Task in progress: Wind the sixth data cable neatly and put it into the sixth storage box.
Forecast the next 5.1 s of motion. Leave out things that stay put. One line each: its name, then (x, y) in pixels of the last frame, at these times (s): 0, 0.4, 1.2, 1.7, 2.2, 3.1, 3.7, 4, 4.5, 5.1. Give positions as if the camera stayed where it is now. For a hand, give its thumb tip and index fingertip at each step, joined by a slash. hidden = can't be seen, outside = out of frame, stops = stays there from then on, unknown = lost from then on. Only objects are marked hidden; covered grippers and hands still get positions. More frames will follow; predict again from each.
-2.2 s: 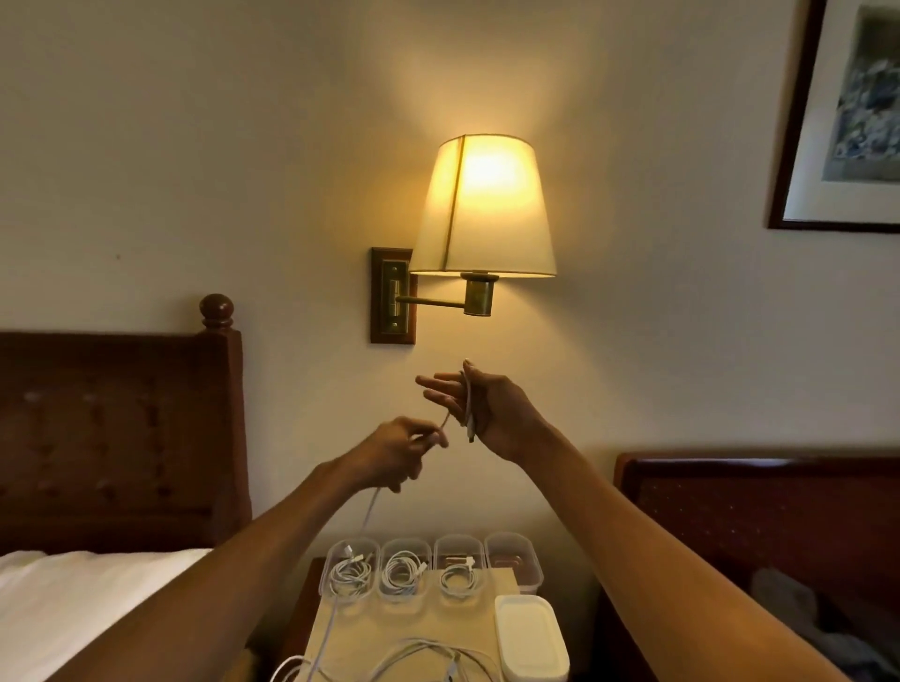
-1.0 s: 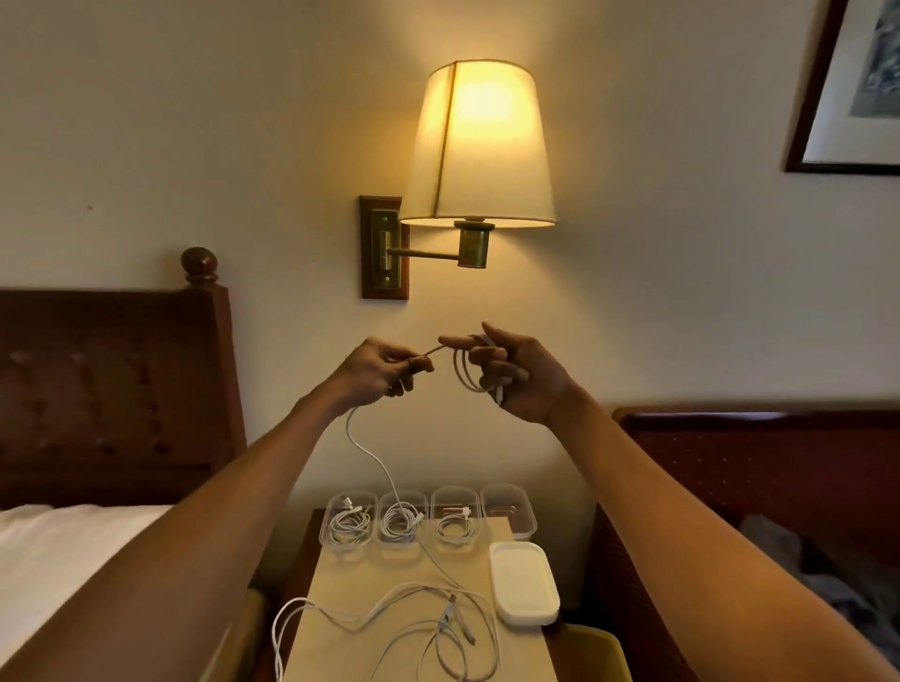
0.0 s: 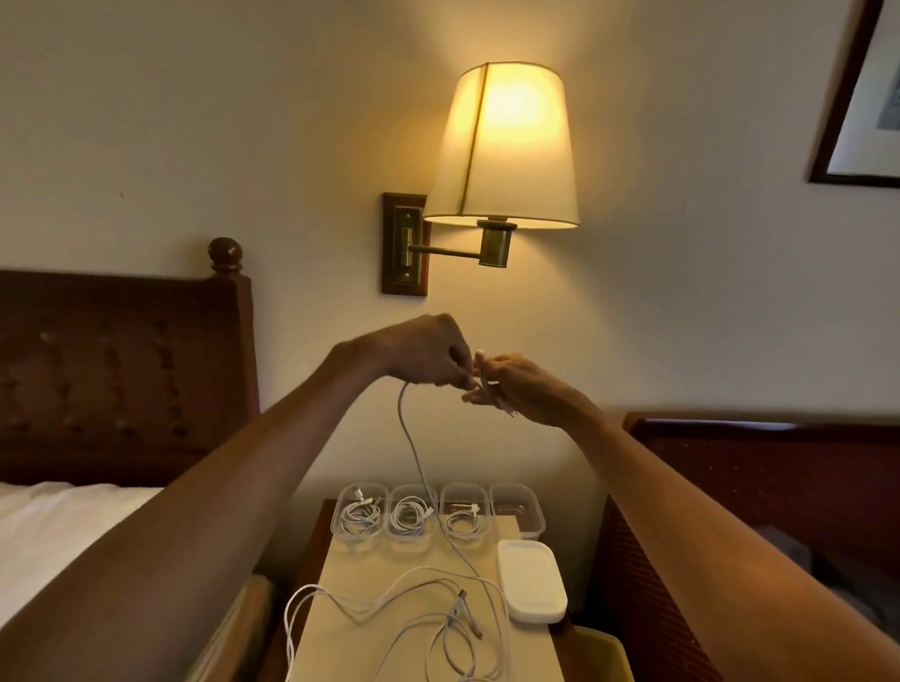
white data cable: (482, 385) (476, 378) (522, 324) (506, 389) (499, 364) (489, 399) (498, 345) (505, 352) (512, 409) (500, 384)
left hand: (476, 383)/(471, 385) (449, 345)/(448, 343) (499, 378)/(500, 403) (485, 351)/(483, 349) (454, 356)/(462, 372) (465, 364)/(462, 365) (430, 381)/(442, 398) (486, 419)/(498, 435) (469, 370)/(467, 370) (434, 382)/(446, 385)
right hand: (475, 356)/(468, 382) (474, 347)/(437, 388) (524, 288)/(507, 304) (503, 362)/(489, 397) (511, 329)/(482, 341) (473, 369)/(458, 412) (504, 308)/(472, 324) (510, 312)/(492, 338) (490, 379)/(479, 425) (495, 342)/(496, 371)

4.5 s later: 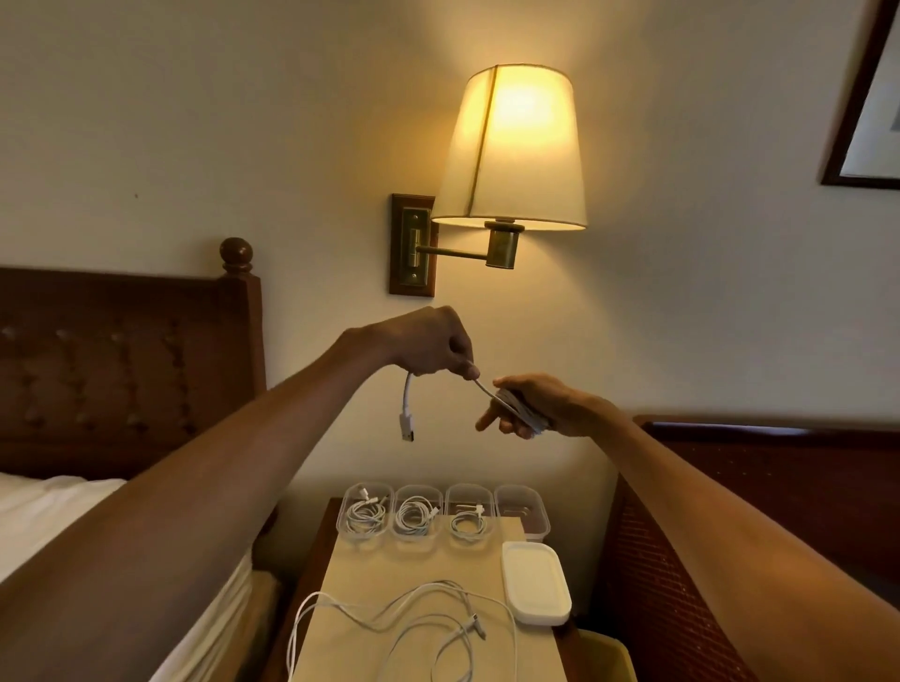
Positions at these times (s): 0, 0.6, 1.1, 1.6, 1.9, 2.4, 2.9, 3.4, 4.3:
white data cable: (517, 409) (506, 384) (520, 371) (514, 408) (504, 417) (507, 421) (495, 407) stops
left hand: (476, 370)/(474, 370) (440, 382)/(452, 385) (494, 410)/(508, 412) (504, 377)/(513, 374) (503, 384)/(505, 384) (511, 385)/(506, 389) (492, 366)/(486, 368) (485, 369)/(487, 368) (503, 399)/(508, 381)
right hand: (496, 379)/(485, 425) (501, 343)/(502, 371) (523, 326)/(497, 352) (517, 338)/(475, 395) (514, 343)/(475, 414) (510, 357)/(485, 408) (509, 363)/(488, 401) (509, 363)/(493, 407) (508, 374)/(484, 400)

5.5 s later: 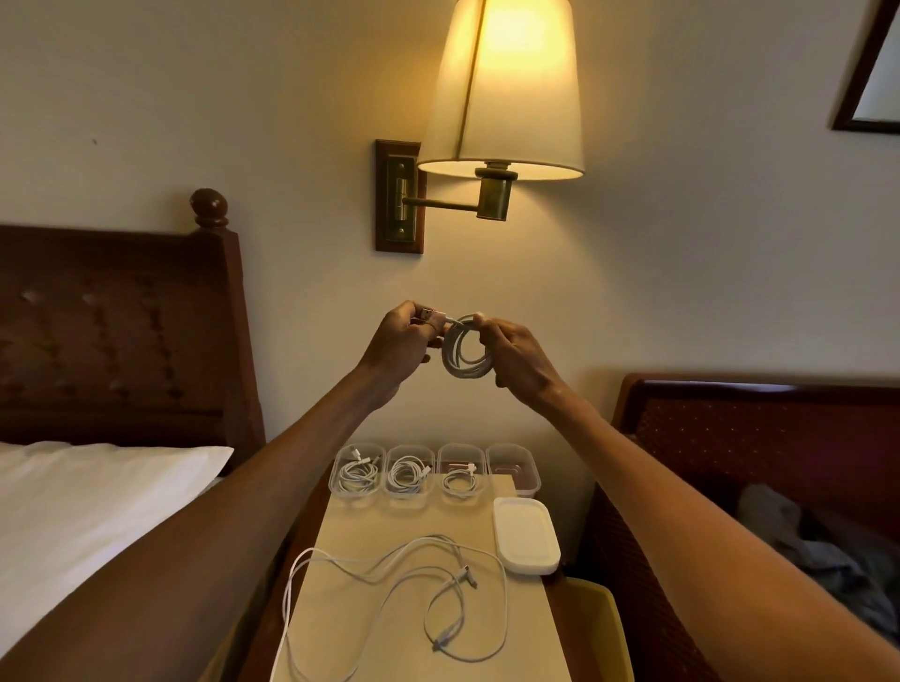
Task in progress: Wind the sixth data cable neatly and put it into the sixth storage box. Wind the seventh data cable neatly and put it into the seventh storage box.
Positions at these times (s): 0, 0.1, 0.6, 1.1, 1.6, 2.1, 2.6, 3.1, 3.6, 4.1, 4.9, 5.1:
white data cable: (465, 346) (468, 349) (478, 398) (475, 444) (460, 470) stops
white data cable: (392, 554) (392, 554) (392, 554) (392, 554) (392, 554) (392, 554) (392, 554) (423, 532) (409, 380) (435, 385) (422, 326) (437, 362)
left hand: (438, 315)/(442, 321) (445, 326)/(446, 328) (454, 370)/(447, 362) (423, 448)/(425, 444) (423, 468)/(423, 467) (423, 467)/(423, 465) (424, 479)/(425, 480) (419, 531)/(421, 525) (386, 372)/(387, 376) (431, 363)/(422, 331) (429, 338)/(416, 303) (456, 319)/(466, 318)
right hand: (480, 313)/(465, 343) (484, 319)/(475, 345) (491, 373)/(477, 398) (486, 431)/(476, 445) (458, 452)/(464, 459) (454, 449)/(461, 444) (465, 460)/(467, 468) (441, 540)/(442, 514) (453, 430)/(461, 462) (488, 319)/(480, 354) (505, 301)/(514, 330) (484, 293)/(491, 322)

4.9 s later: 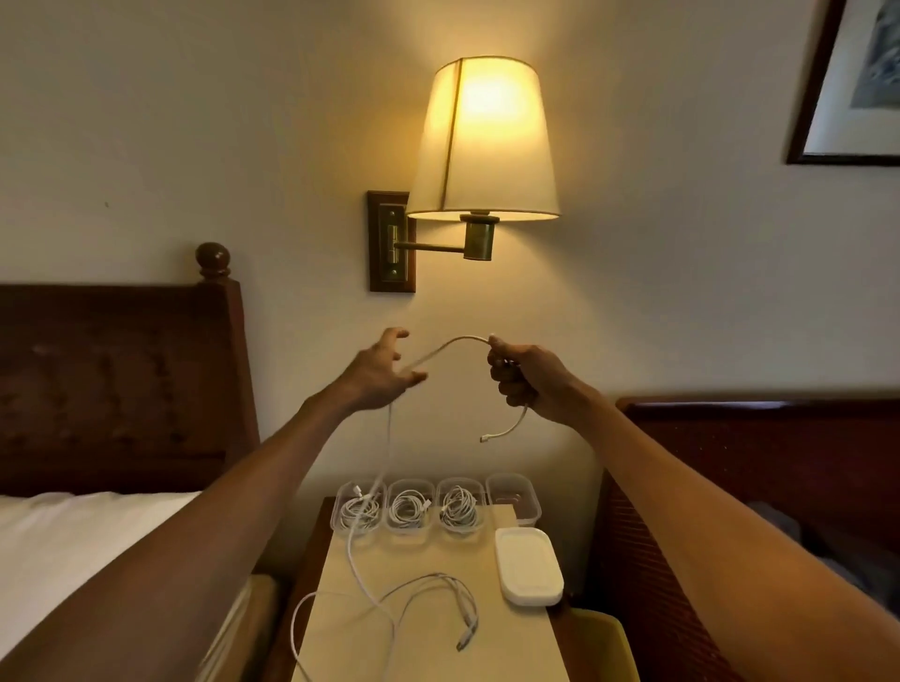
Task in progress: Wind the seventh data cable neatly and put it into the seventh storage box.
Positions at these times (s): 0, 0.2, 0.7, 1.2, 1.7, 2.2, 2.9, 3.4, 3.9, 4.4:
white data cable: (415, 366) (431, 398) (419, 369) (399, 409) (444, 394) (454, 386) (472, 413) (457, 397) (485, 395) (486, 412)
left hand: (422, 375)/(410, 343) (447, 357)/(456, 355) (409, 378)/(414, 393) (458, 405)/(460, 410) (434, 370)/(429, 368) (440, 411)/(451, 425) (459, 409)/(462, 416) (430, 380)/(437, 383) (483, 425)/(497, 432) (473, 401)/(471, 408)
right hand: (491, 338)/(501, 366) (471, 333)/(478, 360) (484, 313)/(476, 321) (462, 378)/(451, 374) (453, 384)/(432, 409) (457, 358)/(435, 350) (467, 404)/(457, 413) (462, 377)/(433, 401) (483, 354)/(466, 354) (473, 399)/(464, 416)

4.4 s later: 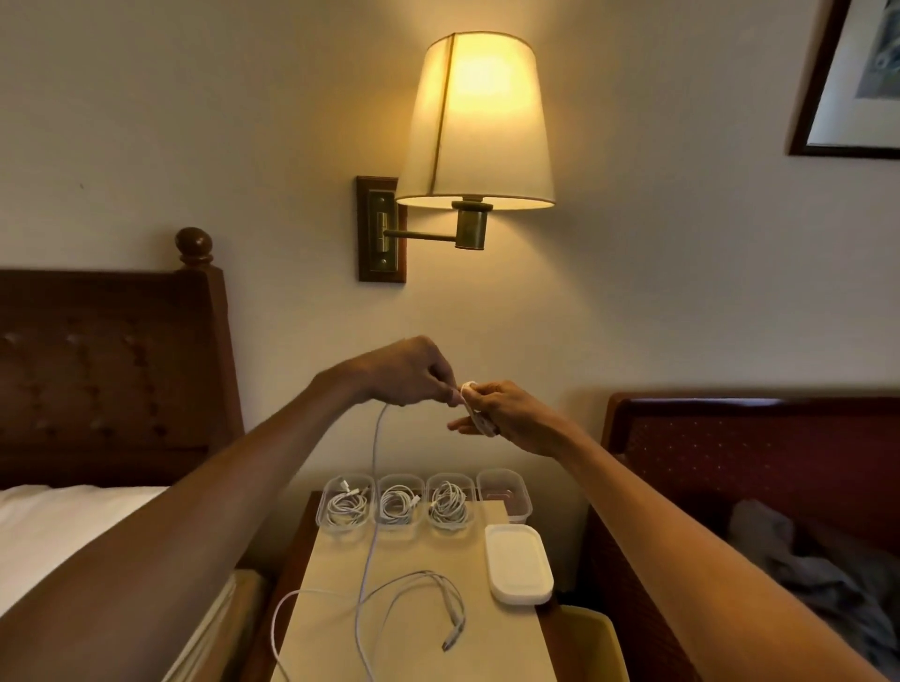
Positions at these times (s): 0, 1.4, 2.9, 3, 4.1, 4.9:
white data cable: (474, 406) (471, 416) (442, 425) (437, 421) (455, 432) (470, 399)
left hand: (460, 395)/(459, 402) (452, 400)/(449, 406) (436, 383)/(430, 382) (430, 382)/(424, 381) (438, 412)/(434, 413) (384, 400)/(397, 416)
right hand: (461, 393)/(452, 411) (458, 399)/(458, 423) (446, 386)/(414, 438) (441, 381)/(405, 429) (443, 396)/(421, 437) (481, 364)/(498, 388)

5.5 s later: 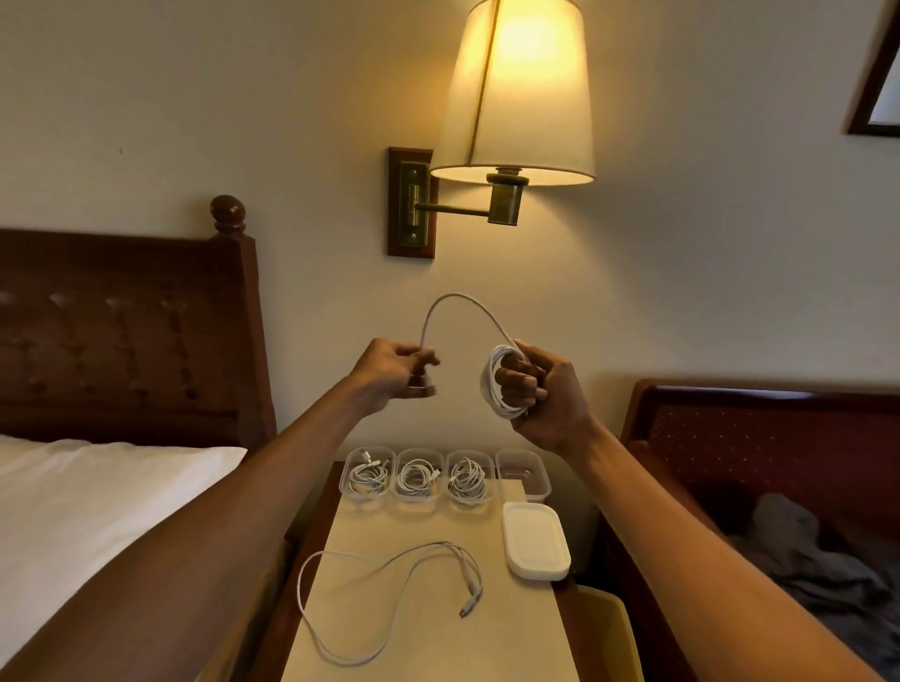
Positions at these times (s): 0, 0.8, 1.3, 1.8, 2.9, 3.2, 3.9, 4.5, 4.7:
white data cable: (501, 378) (504, 383) (512, 392) (502, 378) (505, 380) (497, 379) (492, 381) (517, 371) (535, 377)
left hand: (426, 355)/(437, 364) (488, 371)/(492, 379) (480, 364)/(492, 389) (469, 363)/(478, 376) (500, 396)/(496, 388) (483, 404)/(487, 391) (503, 386)/(490, 400) (457, 399)/(465, 412) (412, 366)/(419, 377)
right hand: (511, 347)/(528, 371) (517, 346)/(535, 382) (526, 356)/(536, 390) (516, 343)/(530, 379) (521, 351)/(525, 378) (512, 347)/(514, 379) (506, 347)/(499, 372) (534, 334)/(520, 362) (549, 337)/(539, 369)

